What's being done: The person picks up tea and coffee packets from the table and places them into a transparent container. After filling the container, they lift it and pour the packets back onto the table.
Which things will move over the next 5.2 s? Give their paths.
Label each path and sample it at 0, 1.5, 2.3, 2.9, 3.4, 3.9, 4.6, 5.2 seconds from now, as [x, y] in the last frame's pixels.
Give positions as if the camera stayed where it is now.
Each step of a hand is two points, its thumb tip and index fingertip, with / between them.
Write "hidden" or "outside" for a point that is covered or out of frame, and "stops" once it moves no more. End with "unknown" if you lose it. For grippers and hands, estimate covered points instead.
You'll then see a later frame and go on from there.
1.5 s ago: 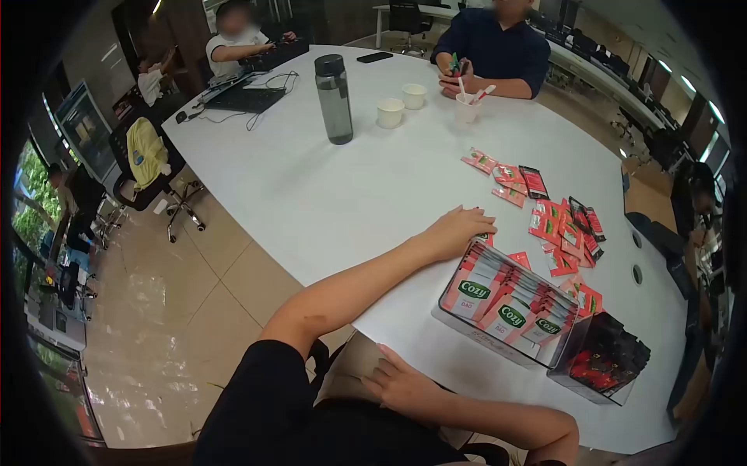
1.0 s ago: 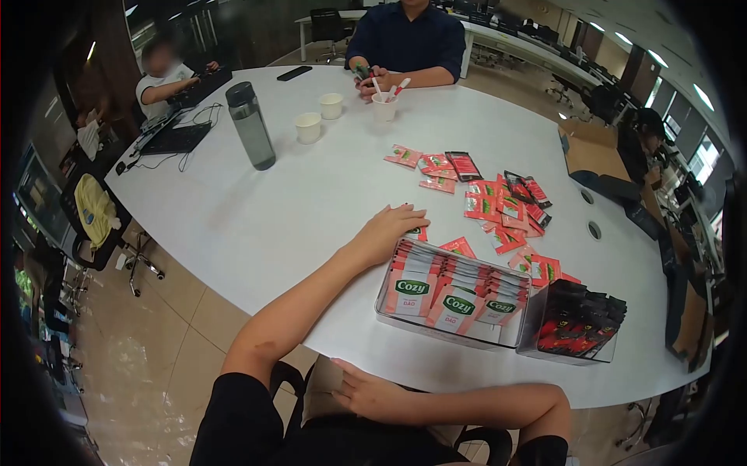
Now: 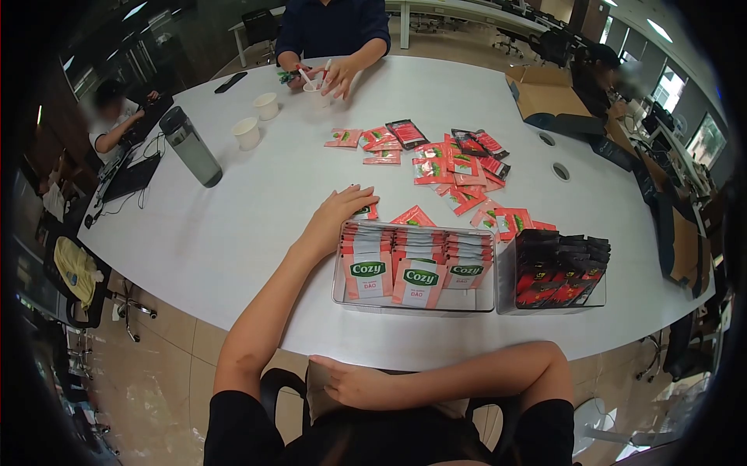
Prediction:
red Cozy tea packet: [365, 212] [355, 209] [335, 175] [325, 164] [326, 167] stops
red Cozy tea packet: hidden hidden [357, 192] [356, 164] [361, 168] [361, 170] [335, 148] [351, 163]
pink Cozy tea packet: hidden hidden [470, 169] [489, 198] [453, 269] [449, 279] hidden hidden
left hand: [368, 225]/[375, 198] [349, 228]/[344, 196] [339, 189]/[327, 150] [333, 175]/[312, 139] [339, 175]/[316, 141] [339, 175]/[315, 140] [339, 182]/[316, 147] [338, 183]/[317, 145]
right hand: [347, 391]/[344, 381] [429, 277]/[414, 241] [471, 161]/[469, 148] [495, 191]/[494, 186] [468, 284]/[459, 255] [452, 285]/[438, 227] [418, 300]/[406, 223] [409, 290]/[386, 215]

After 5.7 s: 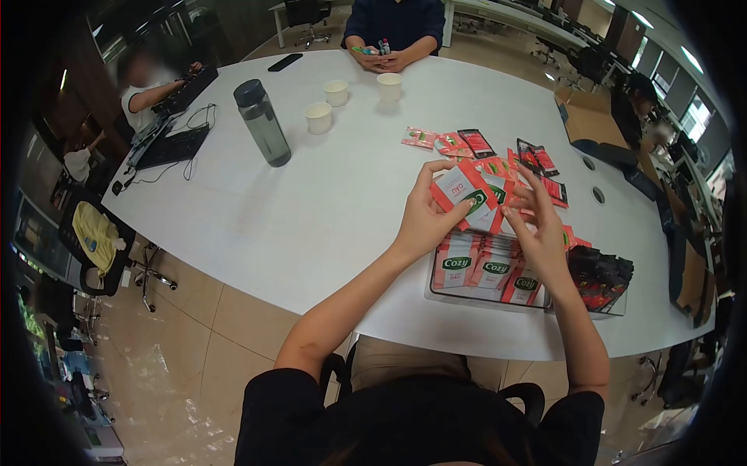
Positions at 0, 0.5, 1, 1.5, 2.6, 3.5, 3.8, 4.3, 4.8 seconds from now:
red Cozy tea packet: [463, 193] [438, 177] [452, 173] [468, 189] [464, 278] [464, 268] [463, 270] [462, 274] [461, 277]
red Cozy tea packet: [496, 193] [490, 255] [525, 245] hidden hidden hidden hidden hidden hidden
left hand: [471, 202]/[456, 167] [434, 168]/[423, 159] [446, 182]/[430, 155] [468, 199]/[449, 150] [458, 276]/[504, 236] [460, 277]/[499, 227] [477, 275]/[515, 231] [502, 293]/[535, 259] [499, 463]/outside
right hand: [505, 211]/[517, 171] [506, 253]/[504, 242] [543, 248]/[542, 226] [503, 279]/[512, 255] [530, 284]/[532, 233] [499, 308]/[499, 291] [502, 309]/[505, 291] [642, 287]/[657, 274] unknown

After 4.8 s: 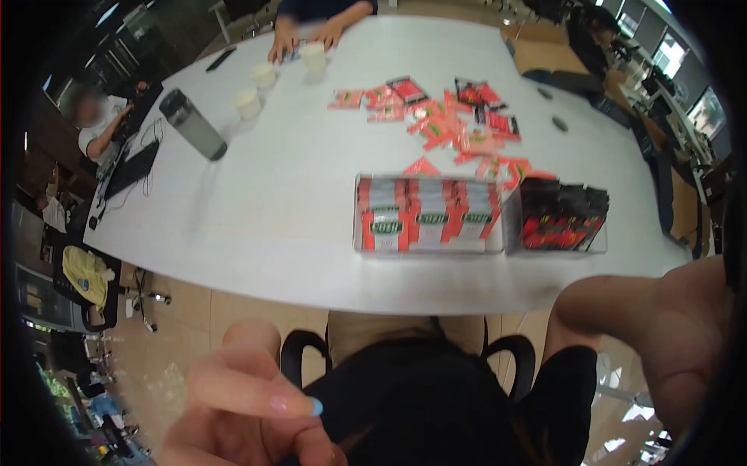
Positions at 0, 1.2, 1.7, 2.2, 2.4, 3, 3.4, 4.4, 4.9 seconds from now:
clear container of Cozy tea packets: [428, 216] [428, 216] [426, 216] [389, 221] [371, 232] [345, 217] stops
clear container of black coffee packets: [558, 217] [558, 217] [555, 222] [524, 216] [513, 218] [481, 211] stops
bunch of black and red coffee packets: [479, 94] [479, 94] [479, 94] [479, 94] [479, 94] [479, 94] [479, 94] [473, 92] [464, 87]
left hand: [331, 456]/outside [422, 306]/[429, 284] [438, 260]/[448, 244] [402, 265]/[410, 250] [382, 276]/[389, 261] [365, 258]/[363, 242] [396, 288]/[402, 275] stops

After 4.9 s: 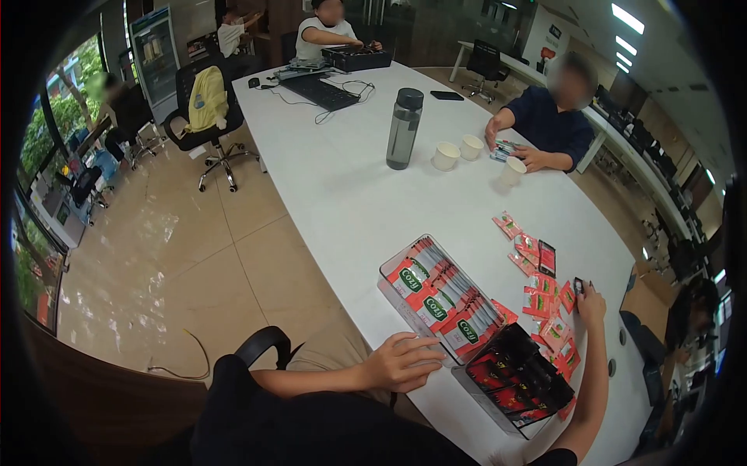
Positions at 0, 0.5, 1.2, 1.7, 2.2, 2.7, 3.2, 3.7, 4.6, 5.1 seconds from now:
black and red coffee packet: hidden hidden hidden [474, 392] [581, 397] [574, 418] [537, 414] [532, 414] hidden hidden
black and red coffee packet: hidden hidden hidden hidden hidden hidden hidden hidden [531, 433] [555, 420]
bunch of black and red coffee packets: [579, 288] [588, 294] [483, 382] [452, 377] [458, 378] [447, 361] [445, 359] [458, 365] [463, 378] [461, 378]
left hand: [424, 371]/[438, 367] [424, 369]/[437, 366] [456, 369]/[498, 368] [456, 371]/[480, 349] [447, 380]/[466, 345] [435, 364]/[443, 334] [433, 361]/[449, 338] [454, 369]/[467, 362] [461, 385]/[474, 369] [463, 385]/[474, 369]
right hand: [579, 297]/[586, 283] [594, 305]/[594, 284] [479, 408]/[468, 397] [486, 409]/[483, 396] [572, 406]/[597, 398] [579, 423]/[601, 410] [530, 418]/[571, 373] [523, 419]/[570, 368] [548, 448]/[552, 443] [562, 421]/[583, 411]

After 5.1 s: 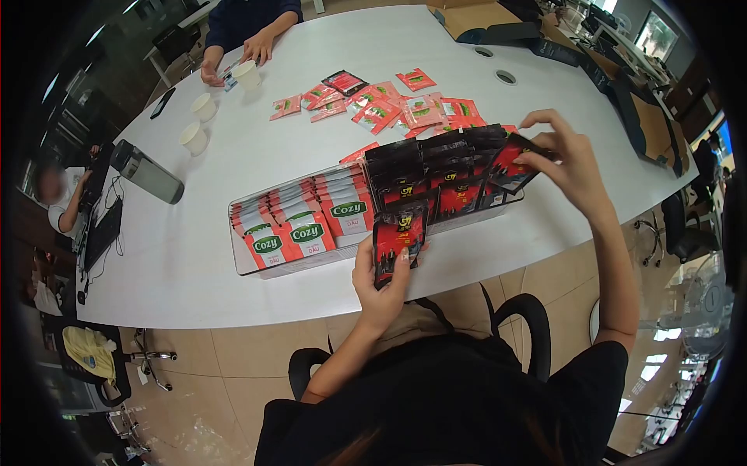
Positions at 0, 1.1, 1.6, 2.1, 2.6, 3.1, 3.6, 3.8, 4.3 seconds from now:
black and red coffee packet: [516, 163] [491, 180] hidden hidden hidden hidden hidden hidden hidden
bunch of black and red coffee packets: [398, 242] [410, 237] [426, 251] [531, 178] [497, 180] hidden hidden hidden hidden
left hand: [403, 248]/[390, 227] [411, 250]/[402, 228] [436, 273]/[423, 236] [419, 272]/[420, 259] [382, 273]/[384, 265] [384, 267]/[384, 251] [382, 264]/[383, 250] [386, 265]/[383, 248] [386, 266]/[389, 249]
right hand: [523, 156]/[527, 127] [492, 166]/[482, 115] [456, 239]/[455, 217] [553, 182]/[554, 168] [504, 186]/[487, 147] [496, 199]/[452, 113] [480, 108]/[461, 90] [464, 117]/[456, 92] [468, 122]/[464, 101]

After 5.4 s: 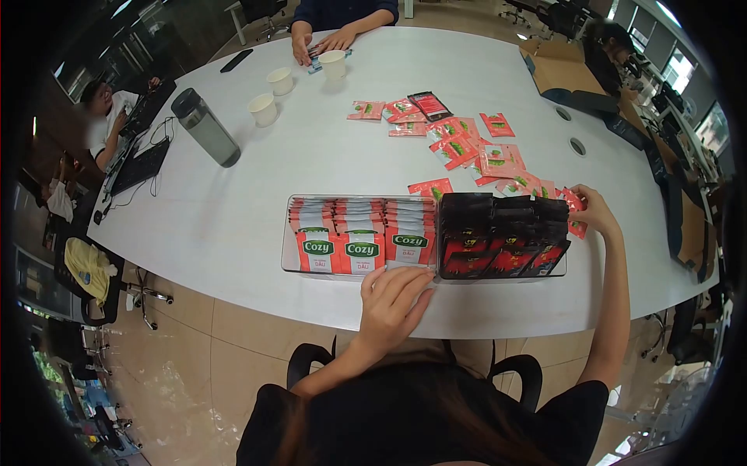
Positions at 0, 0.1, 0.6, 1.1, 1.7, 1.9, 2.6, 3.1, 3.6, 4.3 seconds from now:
bunch of pink Cozy tea packets: [572, 203] [572, 201] [526, 178] [547, 180] [522, 151] [512, 152] [554, 136] [599, 242] [531, 279] [396, 288]
left hand: [426, 292]/[429, 275] [427, 293]/[429, 274] [427, 292]/[430, 273] [426, 292]/[431, 271] [426, 290]/[431, 272] [424, 289]/[430, 274] [418, 293]/[437, 274] [336, 412]/[365, 356] outside [388, 302]/[408, 293]
right hand: [567, 220]/[570, 197] [568, 218]/[570, 196] [521, 190]/[529, 172] [549, 186]/[551, 171] [523, 160]/[520, 143] [516, 164]/[510, 140] [561, 146]/[556, 141] [587, 266]/[603, 249] [528, 295]/[544, 274] [402, 303]/[424, 265]

